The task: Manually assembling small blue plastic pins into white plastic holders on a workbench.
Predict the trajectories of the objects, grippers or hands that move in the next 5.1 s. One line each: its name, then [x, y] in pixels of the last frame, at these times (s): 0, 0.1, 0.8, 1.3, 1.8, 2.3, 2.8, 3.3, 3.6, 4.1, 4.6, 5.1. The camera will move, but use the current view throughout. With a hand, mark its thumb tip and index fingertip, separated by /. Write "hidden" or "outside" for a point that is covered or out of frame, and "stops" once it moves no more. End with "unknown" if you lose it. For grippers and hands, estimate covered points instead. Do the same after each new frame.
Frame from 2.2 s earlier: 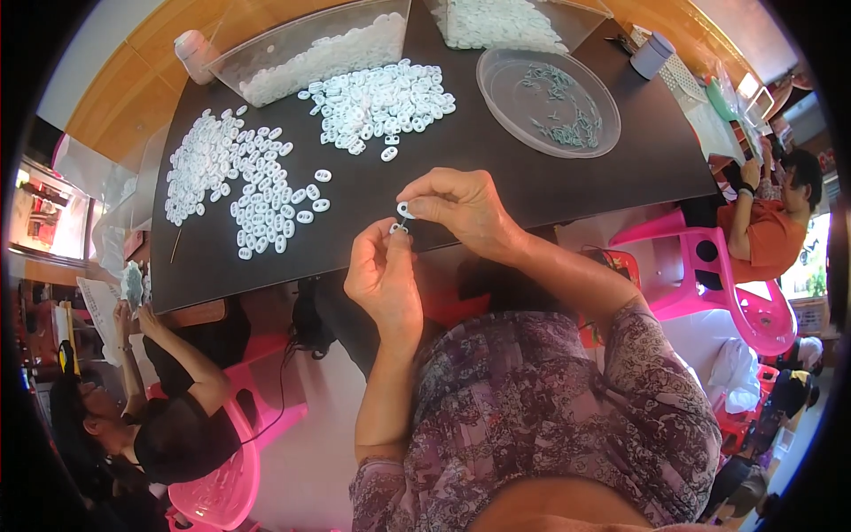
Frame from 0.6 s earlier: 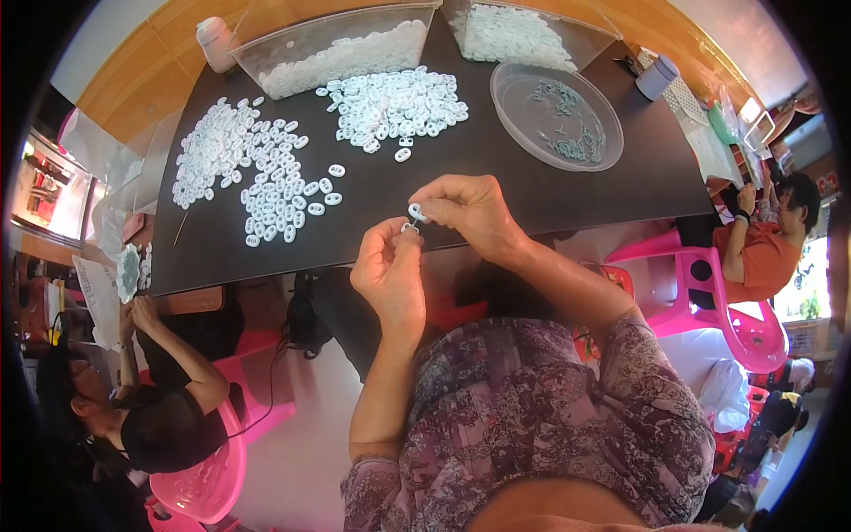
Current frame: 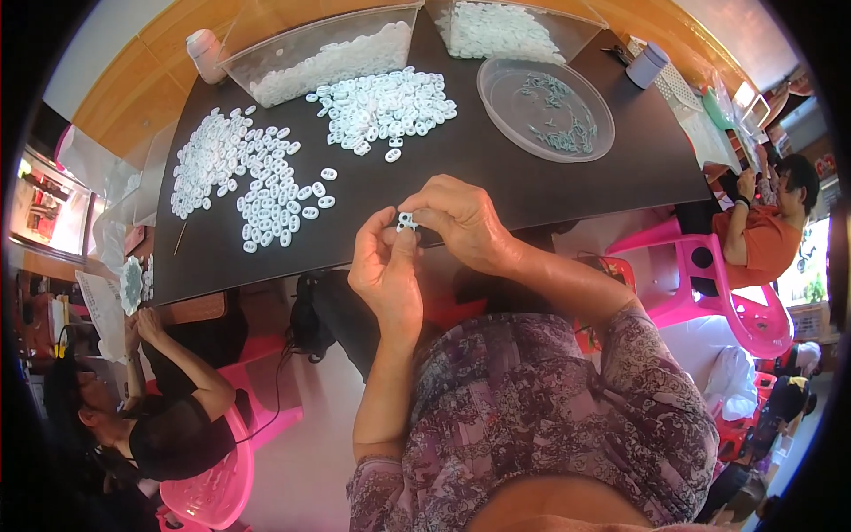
white plastic holder with blue pin: [406, 227] [407, 227] [409, 220] [426, 218] [435, 227] [441, 216] [444, 210] [450, 206] [437, 212] [455, 170] hidden hidden
white oval plastic holder: [406, 218] [406, 219] [406, 212] [423, 210] [431, 218] [438, 209] [443, 204] [452, 200] [439, 207] [455, 167] hidden hidden
left hand: [410, 231]/[395, 211] [411, 231]/[396, 210] [403, 218]/[395, 200] [417, 218]/[410, 198] [423, 229]/[414, 205] [426, 221]/[420, 201] [433, 217]/[426, 195] [445, 221]/[435, 196] [431, 224]/[419, 202] [401, 189]/[396, 168] [393, 163]/[397, 149] [404, 161]/[401, 160]
right hand: [421, 212]/[411, 207] [420, 213]/[411, 208] [427, 224]/[408, 204] [437, 228]/[429, 202] [441, 240]/[440, 207] [447, 226]/[451, 198] [446, 223]/[451, 186] [454, 206]/[460, 183] [431, 212]/[447, 190] [463, 166]/[465, 160] outside outside

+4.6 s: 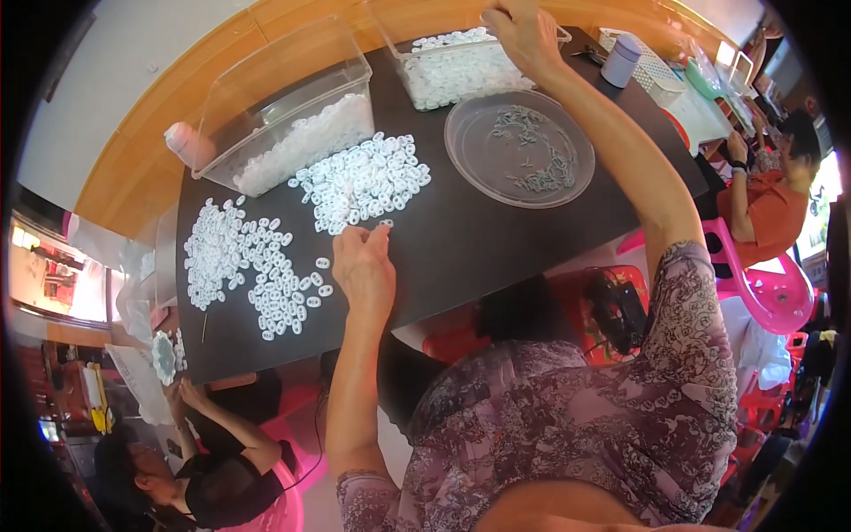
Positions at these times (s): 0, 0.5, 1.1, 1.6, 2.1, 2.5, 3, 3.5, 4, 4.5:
white oval plastic holder: hidden hidden [414, 243] [409, 272] [417, 276] stops
white oval plastic holder: hidden hidden [419, 246] [382, 242] stops
left hand: [380, 239]/[380, 226] [389, 233]/[387, 234] [409, 243]/[411, 246] [405, 268]/[409, 271] [413, 272]/[417, 275] stops
right hand: [488, 17]/[489, 16] [475, 21]/[476, 20] [433, 243]/[430, 239] [486, 191]/[486, 187] [510, 159]/[513, 160] [504, 173]/[508, 172] [510, 166]/[510, 161] [505, 171]/[505, 171] [506, 167]/[505, 166] [509, 157]/[503, 154]

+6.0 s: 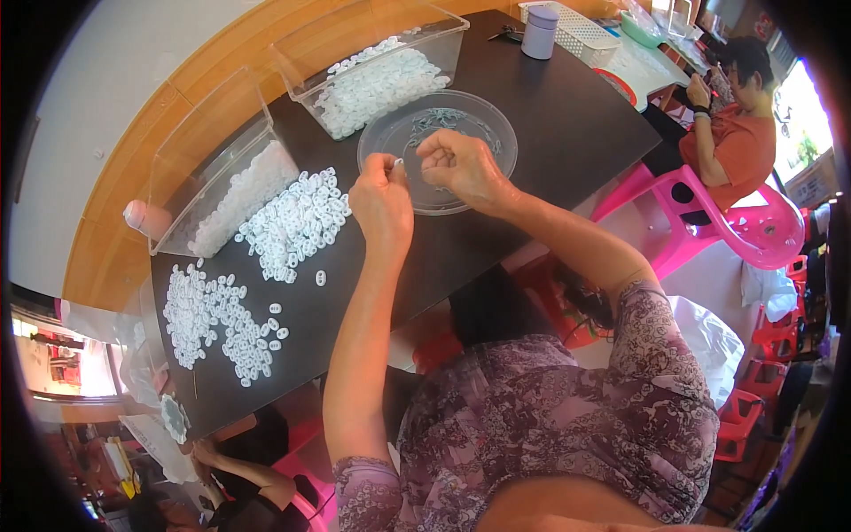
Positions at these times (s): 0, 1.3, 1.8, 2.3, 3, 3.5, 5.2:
white oval plastic holder: [399, 162] [357, 276] [351, 288] [348, 294] [342, 304] [338, 311] [319, 318]
small blue plastic pin: hidden [363, 271] [355, 283] [352, 291] [346, 300] hidden [323, 312]
left hand: [397, 166]/[396, 167] [355, 274]/[357, 270] [348, 288]/[351, 283] [348, 294]/[349, 291] [343, 305]/[345, 301] [339, 311]/[343, 309] [315, 319]/[318, 314]
right hand: [427, 171]/[424, 156] [373, 266]/[369, 259] [361, 281]/[359, 273] [359, 292]/[353, 280] [354, 298]/[351, 291] [347, 302]/[354, 301] [338, 274]/[333, 272]

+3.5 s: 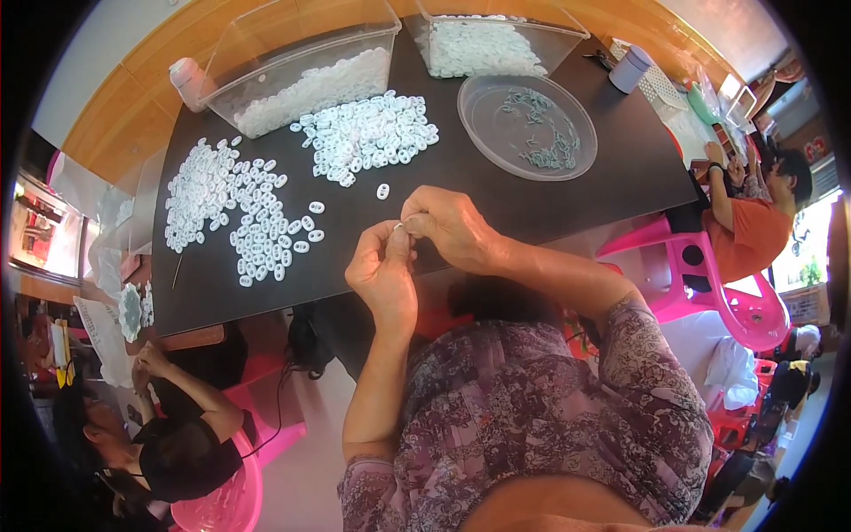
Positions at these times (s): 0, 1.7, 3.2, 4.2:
white oval plastic holder: [400, 226] [370, 230] [388, 233] [393, 232]
white oval plastic holder: [383, 192] [394, 198] [394, 219] [391, 225]
left hand: [402, 226]/[406, 226] [366, 228]/[369, 226] [394, 235]/[386, 222] [387, 230]/[384, 214]
right hand: [413, 221]/[416, 223] [399, 196]/[397, 190] [402, 217]/[395, 212] [409, 232]/[396, 220]

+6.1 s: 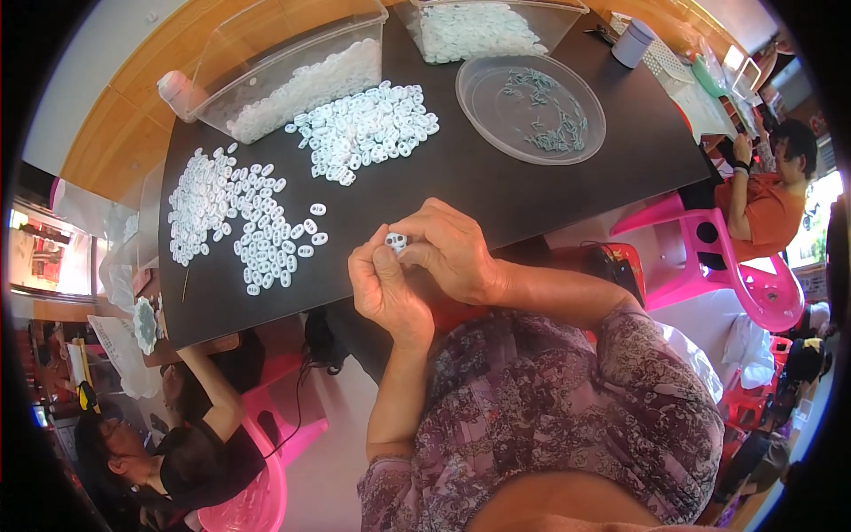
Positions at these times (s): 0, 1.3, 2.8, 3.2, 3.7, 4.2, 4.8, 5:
white oval plastic holder: hidden hidden hidden hidden hidden [430, 204] [431, 223] [430, 228]
left hand: [382, 252]/[387, 233] [382, 246]/[388, 232] [395, 177]/[398, 157] [426, 173]/[427, 169] [424, 158]/[419, 153] [429, 204]/[424, 197] [430, 223]/[425, 216] [429, 226]/[421, 219]
right hand: [407, 251]/[400, 233] [406, 248]/[406, 231] [456, 104]/[450, 95] [497, 119]/[493, 112] [531, 135]/[529, 136] [515, 136]/[519, 135] [522, 116]/[517, 110] [522, 124]/[518, 118]

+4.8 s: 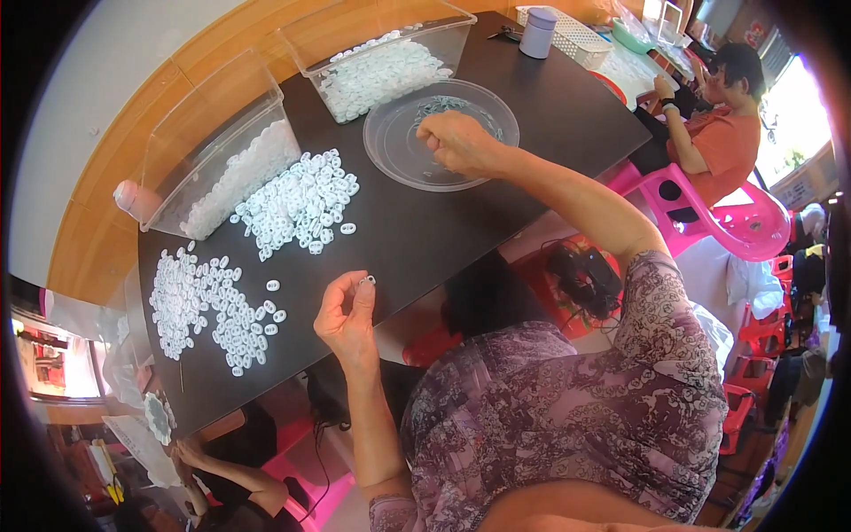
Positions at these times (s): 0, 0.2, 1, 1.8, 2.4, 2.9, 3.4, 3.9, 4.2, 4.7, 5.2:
white oval plastic holder: [370, 279] [370, 284] [373, 284] [373, 287] [357, 290] [350, 301] [345, 305] [344, 306] [343, 309] stops
left hand: [368, 280]/[363, 274] [368, 283]/[361, 278] [370, 287]/[363, 281] [372, 290]/[364, 283] [347, 291]/[348, 285] [351, 300]/[339, 291] [347, 310]/[333, 302] [345, 310]/[343, 306] [341, 312]/[338, 303] [345, 313]/[343, 305] [351, 314]/[351, 307]
right hand: [437, 148]/[430, 144] [440, 155]/[435, 150] [424, 157]/[432, 154] [426, 149]/[425, 148] [408, 179]/[409, 178] [360, 288]/[353, 284] [357, 301]/[350, 293] stops

